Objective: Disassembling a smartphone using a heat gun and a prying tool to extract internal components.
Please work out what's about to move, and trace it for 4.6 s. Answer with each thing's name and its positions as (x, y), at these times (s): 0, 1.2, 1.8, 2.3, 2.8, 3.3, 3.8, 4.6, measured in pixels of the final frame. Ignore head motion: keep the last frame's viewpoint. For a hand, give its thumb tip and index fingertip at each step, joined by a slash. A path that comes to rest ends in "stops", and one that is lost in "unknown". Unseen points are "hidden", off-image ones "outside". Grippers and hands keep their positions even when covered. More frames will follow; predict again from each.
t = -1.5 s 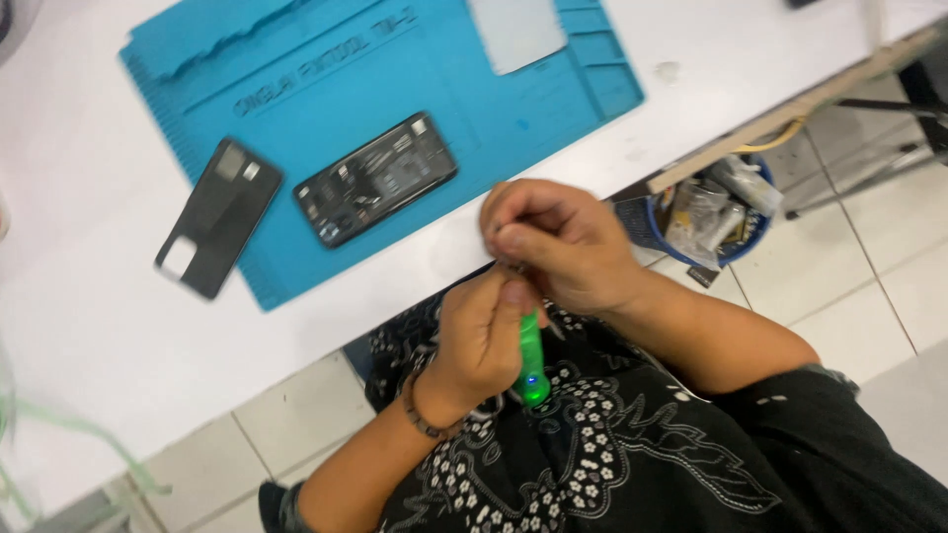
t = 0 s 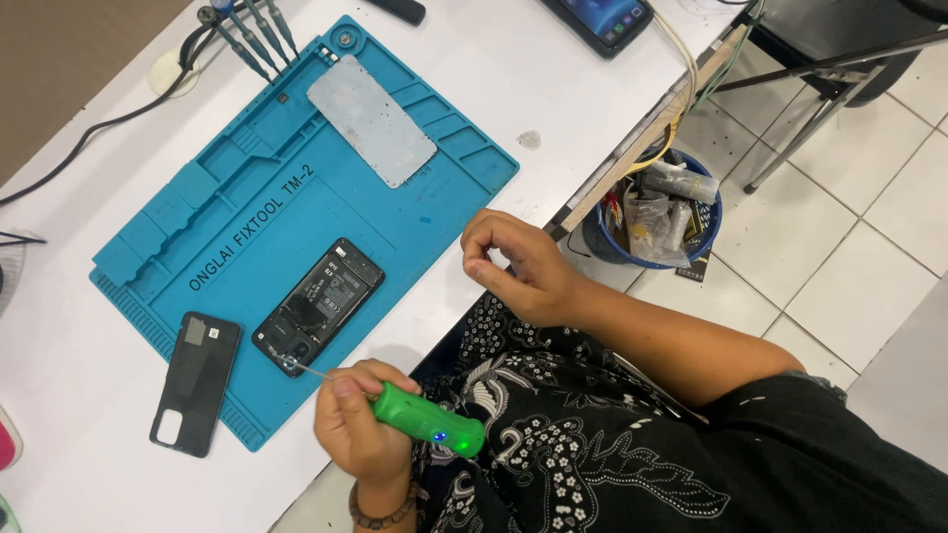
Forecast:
black smartphone with exposed back: (318, 306) (318, 306) (318, 306) (303, 306) (305, 298) (337, 292) (270, 342) (274, 349)
green rotary tool with metal rod: (419, 417) (377, 397) (440, 300) (469, 209) (433, 268) (406, 266) (470, 353) (477, 356)
left hand: (343, 382)/(380, 390) (294, 377)/(334, 383) (313, 328)/(287, 293) (312, 339)/(257, 308) (314, 338)/(269, 339) (363, 326)/(334, 300) (300, 342)/(247, 336) (300, 344)/(257, 340)
right hand: (472, 259)/(475, 271) (656, 198)/(662, 176) (447, 313)/(420, 269) (466, 213)/(454, 184) (428, 281)/(415, 247) (389, 304)/(382, 246) (476, 361)/(452, 330) (481, 363)/(460, 334)

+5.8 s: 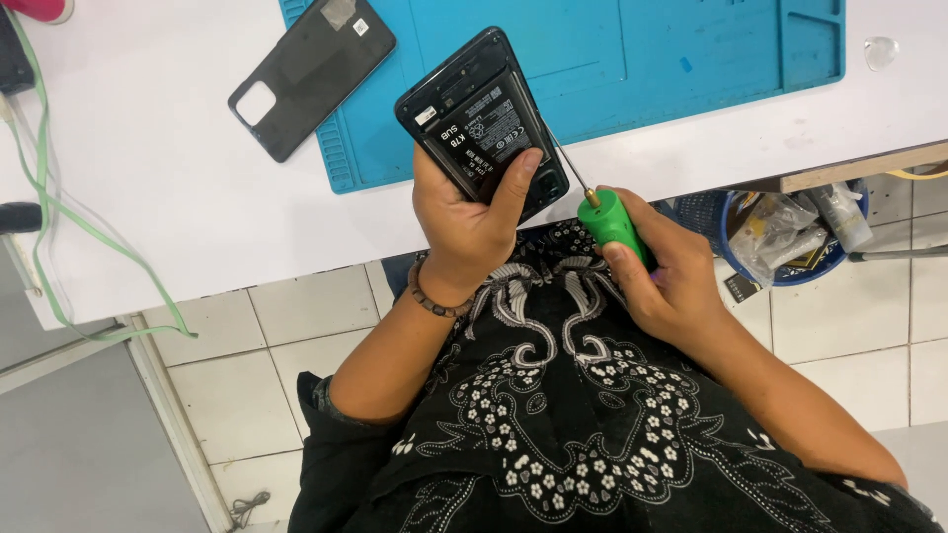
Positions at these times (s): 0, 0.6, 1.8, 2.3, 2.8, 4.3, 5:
black smartphone with exposed back: (486, 133) (486, 136) (512, 142) (516, 165) (520, 177) (544, 200) (570, 241)
green rotary tool with metal rod: (612, 227) (609, 226) (609, 199) (692, 183) (689, 187) (684, 190) (682, 147)
left hand: (529, 149)/(469, 105) (538, 154)/(474, 111) (555, 160)/(508, 124) (544, 196)/(513, 120) (542, 208)/(517, 131) (552, 236)/(532, 187) (582, 286)/(574, 229)
right hand: (612, 239)/(605, 185) (605, 244)/(601, 189) (610, 217)/(604, 153) (685, 206)/(681, 141) (683, 209)/(681, 146) (672, 211)/(674, 145) (640, 184)/(669, 98)

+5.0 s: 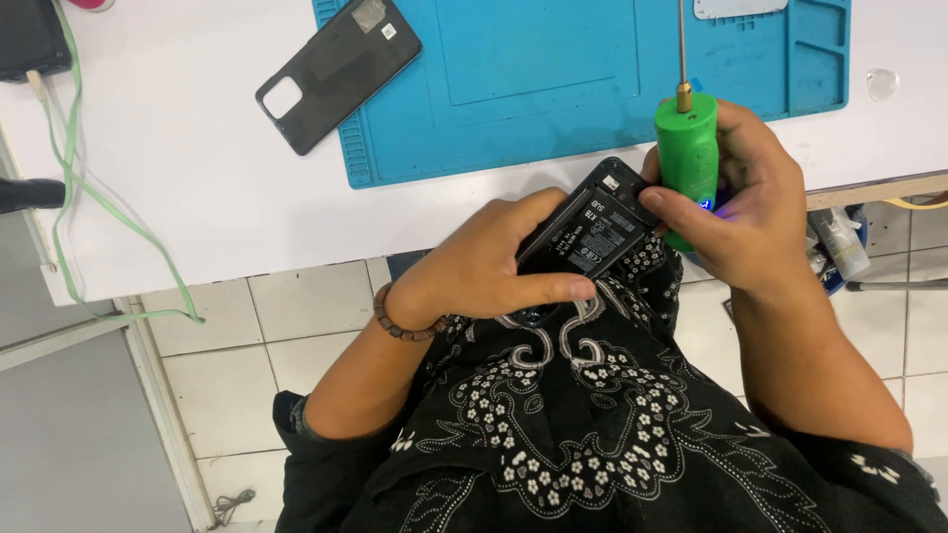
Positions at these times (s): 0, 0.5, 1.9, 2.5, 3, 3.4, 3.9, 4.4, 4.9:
black smartphone with exposed back: (578, 244) (529, 171) (433, 159) (438, 163) (444, 168) (448, 170) (447, 171) (457, 176) (471, 175)
green rotary tool with metal rod: (687, 160) (673, 191) (603, 276) (599, 267) (590, 260) (582, 253) (578, 238) (581, 231) (583, 212)
left hand: (588, 286)/(582, 233) (494, 196)/(492, 130) (442, 154)/(383, 111) (450, 157)/(396, 114) (459, 165)/(405, 120) (463, 170)/(412, 126) (463, 168)/(408, 121) (477, 174)/(432, 128) (486, 176)/(445, 126)
right hand: (646, 193)/(676, 114) (619, 206)/(676, 144) (606, 290)/(596, 245) (600, 281)/(593, 238) (591, 274)/(580, 236) (583, 268)/(573, 225) (574, 254)/(567, 208) (579, 245)/(574, 198) (580, 227)/(574, 179)

